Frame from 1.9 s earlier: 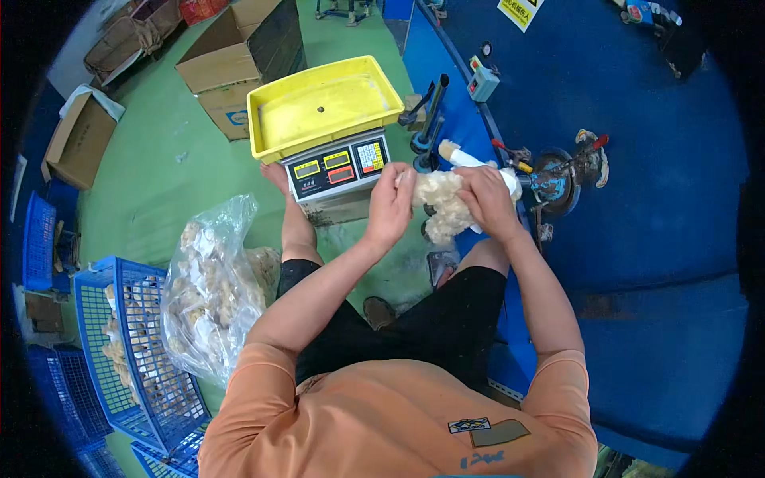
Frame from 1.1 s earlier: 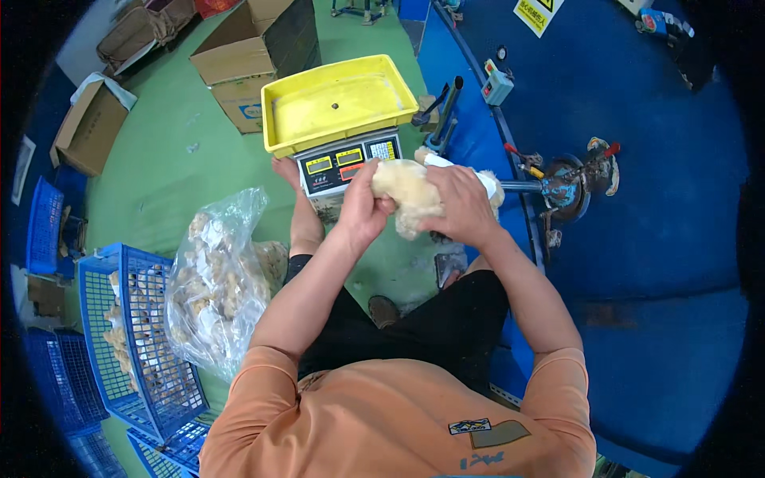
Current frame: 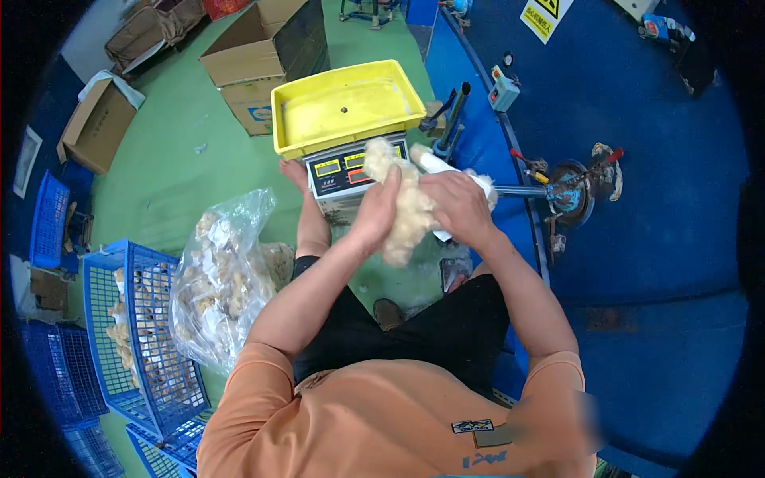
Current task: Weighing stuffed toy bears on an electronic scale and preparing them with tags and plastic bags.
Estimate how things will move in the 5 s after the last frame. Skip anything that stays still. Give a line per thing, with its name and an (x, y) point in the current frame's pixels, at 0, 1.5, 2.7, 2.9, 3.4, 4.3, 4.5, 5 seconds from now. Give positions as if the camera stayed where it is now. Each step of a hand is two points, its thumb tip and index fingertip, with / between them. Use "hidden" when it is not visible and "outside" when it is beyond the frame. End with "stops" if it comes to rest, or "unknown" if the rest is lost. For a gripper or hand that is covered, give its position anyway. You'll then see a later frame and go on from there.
cream teddy bear in white shirt: (424, 201) (418, 217) (416, 202) (431, 201) (415, 203) (412, 197) (435, 198) (415, 195)
left hand: (396, 173)/(412, 198) (401, 233)/(398, 206) (397, 180)/(384, 166) (418, 170)/(411, 153) (408, 198)/(401, 180) (423, 180)/(432, 175) (406, 180)/(416, 173) (399, 180)/(412, 174)
right hand: (430, 195)/(438, 182) (447, 186)/(462, 181) (440, 185)/(455, 180) (454, 180)/(456, 178) (442, 188)/(444, 177) (462, 190)/(467, 173) (452, 188)/(456, 171) (442, 191)/(453, 169)

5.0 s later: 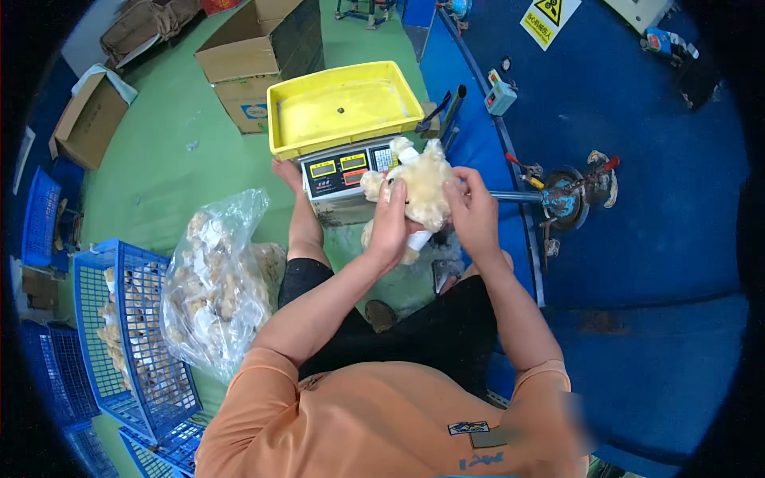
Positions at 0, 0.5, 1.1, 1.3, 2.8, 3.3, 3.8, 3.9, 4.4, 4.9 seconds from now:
cream teddy bear in white shirt: (414, 198) (393, 200) (398, 193) (327, 136) (323, 101) (321, 156) (314, 259) (316, 285) (326, 332) (318, 301)
left hand: (398, 183)/(410, 177) (367, 209)/(364, 206) (383, 190)/(372, 174) (313, 143)/(304, 142) (323, 130)/(309, 118) (251, 146)/(264, 136) (270, 256)/(271, 248) (282, 268)/(290, 261) (309, 316)/(300, 294) (316, 294)/(318, 248)
right hand: (441, 195)/(452, 173) (433, 207)/(436, 170) (449, 204)/(452, 165) (474, 172)/(478, 159) (479, 164)/(486, 173) (440, 179)/(442, 160) (364, 235)/(366, 232) (351, 256)/(356, 264) (334, 310)/(322, 309) (335, 285)/(339, 279)

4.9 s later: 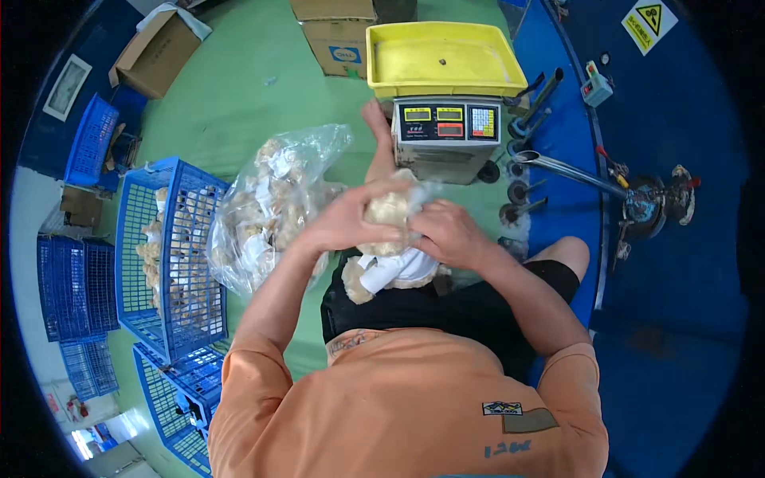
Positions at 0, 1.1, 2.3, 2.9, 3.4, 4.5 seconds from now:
cream teddy bear in white shirt: (392, 245) (400, 241) (431, 226) (427, 207) (425, 204) (375, 217)
wad of white stuffing: hidden hidden hidden (454, 231) (453, 217) (432, 253)
left hand: (393, 236)/(403, 190) (423, 282)/(434, 239) (404, 252)/(392, 217) (412, 237)/(395, 195) (407, 235)/(391, 194) (398, 252)/(382, 220)
right hand: (413, 231)/(419, 226) (420, 269)/(416, 271) (435, 258)/(438, 254) (428, 239)/(422, 236) (444, 212)/(453, 192) (414, 242)/(405, 234)

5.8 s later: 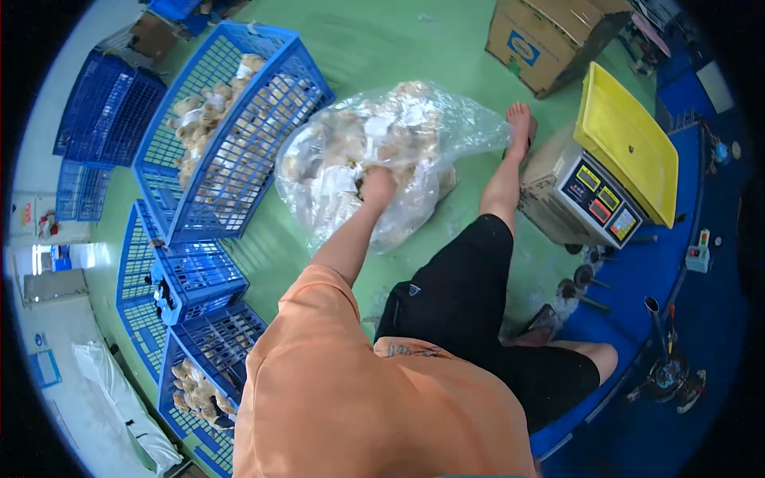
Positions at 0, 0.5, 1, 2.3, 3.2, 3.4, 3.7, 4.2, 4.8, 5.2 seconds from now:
cream teddy bear in white shirt: hidden hidden (459, 141) (604, 288) (635, 316) (633, 313) (625, 296) (640, 314) (650, 321) (647, 325)
left hand: (387, 177)/(384, 177) (395, 179)/(388, 173) (408, 108)/(417, 99) (618, 274)/(622, 269) (628, 301)/(644, 293) (627, 301)/(644, 294) (624, 275)/(635, 263) (616, 292)/(630, 279) (623, 285)/(634, 281) (652, 285)/(650, 285)
right hand: (572, 380)/(579, 386) (543, 439)/(547, 438) (594, 337)/(584, 333) (606, 296)/(612, 296) (636, 310)/(650, 309) (632, 307)/(647, 305) (630, 286)/(641, 286) (643, 296)/(655, 293) (641, 317)/(653, 304) (647, 322)/(654, 312)

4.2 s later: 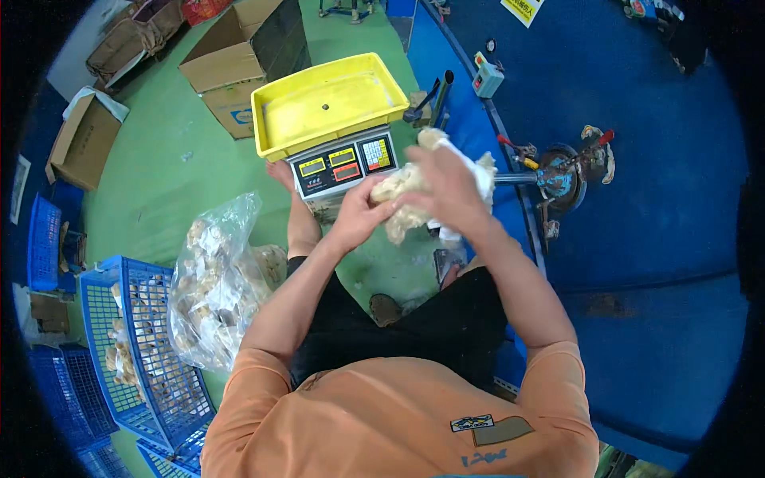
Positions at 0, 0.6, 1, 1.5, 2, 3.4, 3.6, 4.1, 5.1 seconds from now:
cream teddy bear in white shirt: (440, 191) (458, 182) (458, 188) (416, 190) (458, 174) (416, 178) (430, 188) (410, 173) (454, 199)
left hand: (394, 208)/(399, 185) (385, 200)/(391, 186) (407, 169)/(414, 167) (356, 145)/(371, 144) (403, 167)/(414, 166) (412, 204)/(380, 146) (413, 210)/(398, 171) (390, 200)/(373, 169) (430, 196)/(430, 176)
right hand: (421, 180)/(428, 165) (454, 188)/(448, 169) (463, 183)/(456, 172) (419, 183)/(418, 172) (472, 166)/(480, 161) (458, 165)/(456, 159) (470, 203)/(475, 195) (444, 197)/(456, 188) (485, 167)/(501, 167)

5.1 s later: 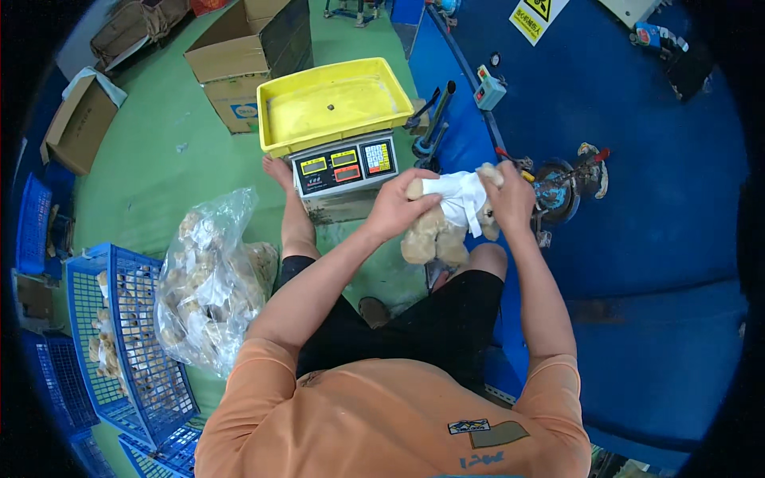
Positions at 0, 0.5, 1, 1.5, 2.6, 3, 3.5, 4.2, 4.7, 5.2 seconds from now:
cream teddy bear in white shirt: (454, 206) (398, 199) (415, 198) (411, 199) (413, 199) (401, 198) (388, 193) (400, 189) (303, 99) (321, 99)
left hand: (433, 202)/(433, 182) (376, 177)/(371, 157) (410, 184)/(412, 173) (386, 172)/(399, 169) (406, 180)/(411, 172) (394, 177)/(402, 169) (395, 186)/(404, 176) (390, 190)/(378, 184) (287, 109)/(280, 105) (303, 210)/(299, 204)
right hand: (485, 177)/(500, 178) (437, 177)/(458, 177) (445, 185)/(447, 183) (428, 181)/(428, 171) (454, 177)/(451, 171) (438, 180)/(439, 171) (422, 197)/(428, 162) (445, 194)/(453, 159) (458, 157)/(464, 160) (457, 153)/(466, 163)

